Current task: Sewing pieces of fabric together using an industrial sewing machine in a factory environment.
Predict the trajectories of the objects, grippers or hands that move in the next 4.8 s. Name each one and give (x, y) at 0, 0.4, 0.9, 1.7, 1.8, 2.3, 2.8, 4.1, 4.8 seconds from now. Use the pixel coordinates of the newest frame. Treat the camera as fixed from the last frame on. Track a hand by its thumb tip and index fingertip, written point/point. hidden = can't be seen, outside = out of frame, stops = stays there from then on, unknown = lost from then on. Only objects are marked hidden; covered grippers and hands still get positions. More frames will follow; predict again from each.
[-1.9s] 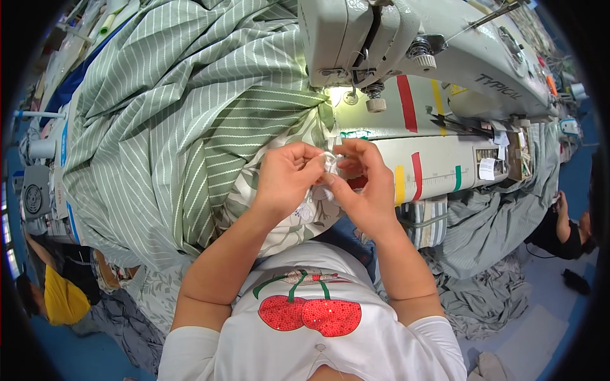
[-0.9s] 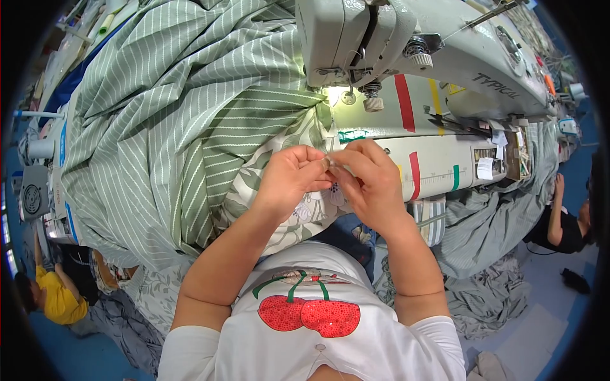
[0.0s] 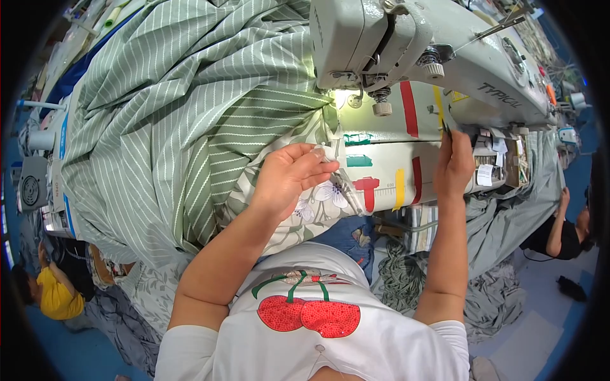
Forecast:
green striped and floral fabric: (197, 133) (199, 131) (200, 131) (210, 125) (208, 126) (205, 124) (199, 131) stops
black thread snips: (446, 129) (346, 170) (345, 168) (405, 162) (411, 161) (439, 159) stops
white zipper tape: (345, 183) (336, 180) (335, 175) (345, 183) (346, 184) (348, 186) (364, 178) (334, 178) (342, 183)
thin dark stick tool: (473, 135) (473, 135) (473, 135) (459, 128) (462, 127) (468, 128) stops
left hand: (318, 151)/(322, 151) (319, 155)/(325, 157) (323, 153)/(329, 157) (311, 155)/(317, 159) (310, 155)/(316, 159) (324, 164)/(329, 163) (296, 160)/(298, 160) (326, 170)/(327, 174) (329, 162)/(331, 158)
right hand: (443, 142)/(443, 129) (351, 180)/(351, 177) (346, 176)/(346, 174) (471, 145)/(472, 134) (473, 140)/(474, 130) (384, 168)/(395, 152) (360, 165)/(354, 166) (338, 175)/(336, 166) (432, 151)/(440, 141)

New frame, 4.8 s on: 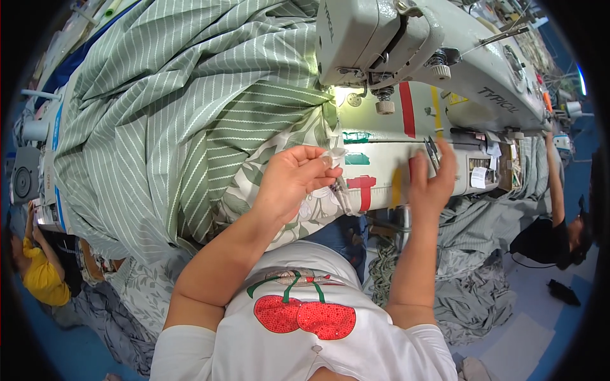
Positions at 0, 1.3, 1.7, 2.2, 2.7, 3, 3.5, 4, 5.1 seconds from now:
green striped and floral fabric: (195, 128) (200, 127) (199, 126) (201, 125) (202, 123) (200, 119) (202, 118) stops
black thread snips: (434, 155) (349, 165) (346, 165) (347, 167) (392, 151) (414, 143) (437, 129) stops
left hand: (327, 159)/(328, 156) (332, 164)/(335, 161) (332, 168)/(336, 165) (333, 168)/(337, 167) (332, 170)/(335, 169) (327, 165)/(332, 163) (322, 161)/(327, 164) (322, 168)/(325, 164) (326, 169)/(322, 156)
right hand: (428, 152)/(437, 142) (345, 169)/(352, 167) (344, 169)/(349, 174) (346, 174)/(351, 177) (353, 174)/(355, 180) (412, 143)/(423, 137) (361, 152)/(367, 145) (343, 168)/(340, 166) (337, 171)/(344, 165)

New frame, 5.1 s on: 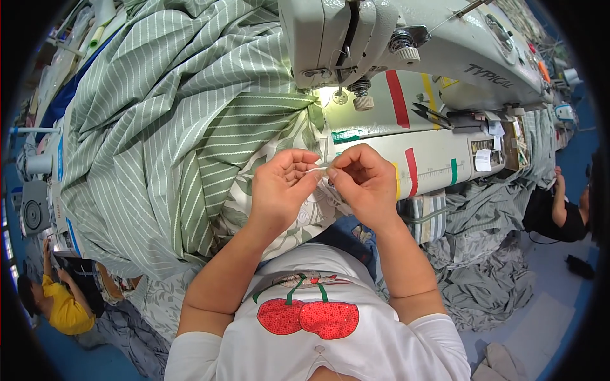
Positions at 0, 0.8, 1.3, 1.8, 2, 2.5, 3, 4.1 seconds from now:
green striped and floral fabric: (195, 138) (198, 133) (202, 125) (200, 125) stops
white zipper tape: (326, 181) (336, 171) stops
left hand: (318, 173)/(314, 159) (309, 144)/(316, 132) (304, 131)/(306, 125) (307, 135)/(308, 128) (299, 135)/(299, 127) (303, 135)/(302, 128) (309, 140)/(305, 130) (309, 134)/(310, 136)
right hand: (330, 173)/(336, 166) (332, 146)/(341, 139) (328, 140)/(336, 134) (328, 128)/(336, 124) (329, 127)/(337, 123) (329, 127)/(335, 123) (327, 127)/(332, 125) (329, 133)/(336, 131)

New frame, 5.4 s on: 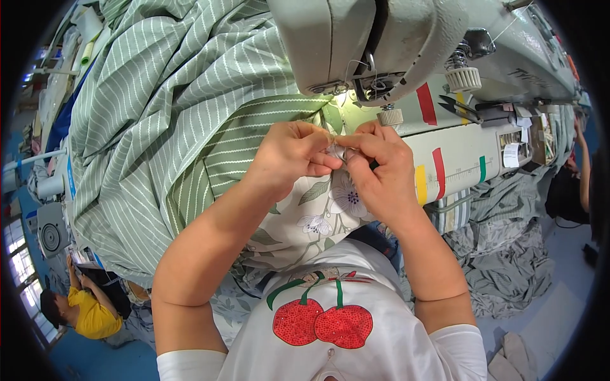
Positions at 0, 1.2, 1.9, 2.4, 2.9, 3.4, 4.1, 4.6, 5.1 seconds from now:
white zipper tape: (341, 157) (338, 156) (358, 180) (358, 180) (357, 179) (359, 181) (360, 202) stops
left hand: (329, 134)/(332, 142) (327, 145)/(328, 146) (329, 138)/(316, 127) (326, 139)/(314, 128) (311, 157)/(323, 142) (315, 159)/(328, 143) (310, 157)/(332, 141) (309, 160)/(333, 143) (315, 165)/(339, 143)
right hand: (355, 150)/(345, 135) (345, 143)/(353, 136) (344, 146)/(356, 129) (348, 136)/(354, 132) (347, 136)/(353, 128) (353, 137)/(360, 127) (370, 265)/(368, 260) (361, 258)/(360, 264) (370, 278)/(365, 280)

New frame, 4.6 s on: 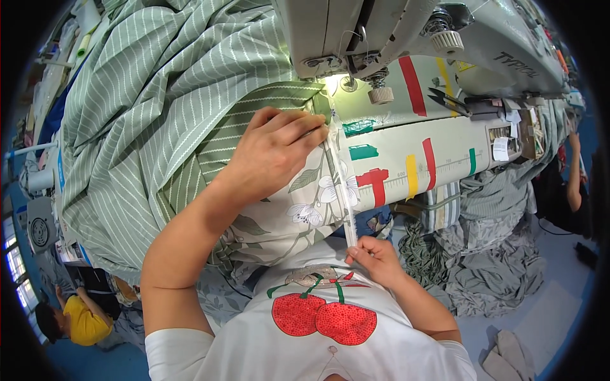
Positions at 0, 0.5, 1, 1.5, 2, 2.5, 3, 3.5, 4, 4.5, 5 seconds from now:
green striped and floral fabric: (193, 135) (198, 132) (201, 131) (197, 129) (197, 129) (197, 129) (197, 129) (196, 123) (201, 126) stops
white zipper tape: (344, 195) (347, 196) (347, 187) (335, 131) (333, 118) (330, 117) (358, 166) stops
left hand: (299, 149)/(324, 132) (306, 154)/(329, 131) (304, 157)/(328, 131) (306, 159)/(326, 133) (306, 163)/(328, 136) (306, 165)/(326, 140) (212, 142)/(213, 114) (199, 204)/(199, 201) (319, 214)/(334, 195) (309, 160)/(322, 130) (308, 171)/(326, 135)
right hand: (351, 252)/(350, 258) (361, 271)/(356, 274) (360, 249)/(359, 242) (341, 167)/(340, 144) (341, 164)/(342, 136) (340, 162)/(338, 135) (337, 162)/(337, 135) (351, 156)/(338, 132) (350, 159)/(341, 135) (351, 161)/(341, 137) (355, 159)/(339, 139)

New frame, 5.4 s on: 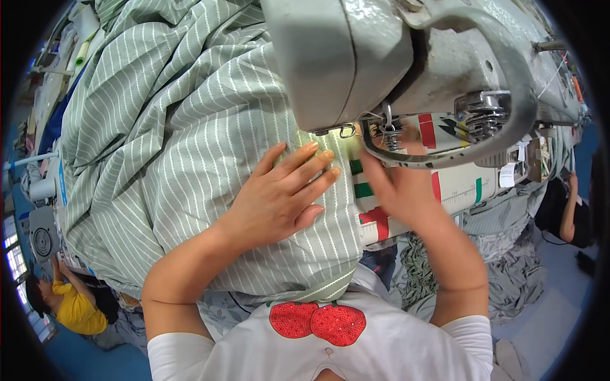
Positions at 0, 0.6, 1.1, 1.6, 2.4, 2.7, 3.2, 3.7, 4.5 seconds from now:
green striped and floral fabric: (205, 150) (205, 143) (201, 139) (193, 137) (177, 130) (175, 130) (180, 135) (183, 145) (205, 172)
left hand: (314, 211)/(335, 173) (313, 214)/(335, 177) (309, 195)/(331, 156) (302, 187)/(318, 153) (298, 170)/(316, 151) (291, 170)/(312, 152) (297, 163)/(313, 143) (296, 161)/(306, 140) (193, 197)/(181, 166)
right hand: (366, 163)/(357, 144) (344, 81)/(336, 61) (392, 95)/(391, 60) (436, 130)/(441, 85) (424, 151)/(432, 102) (428, 155)/(437, 106) (403, 133)/(412, 84) (382, 68)/(381, 40) (409, 148)/(411, 125)

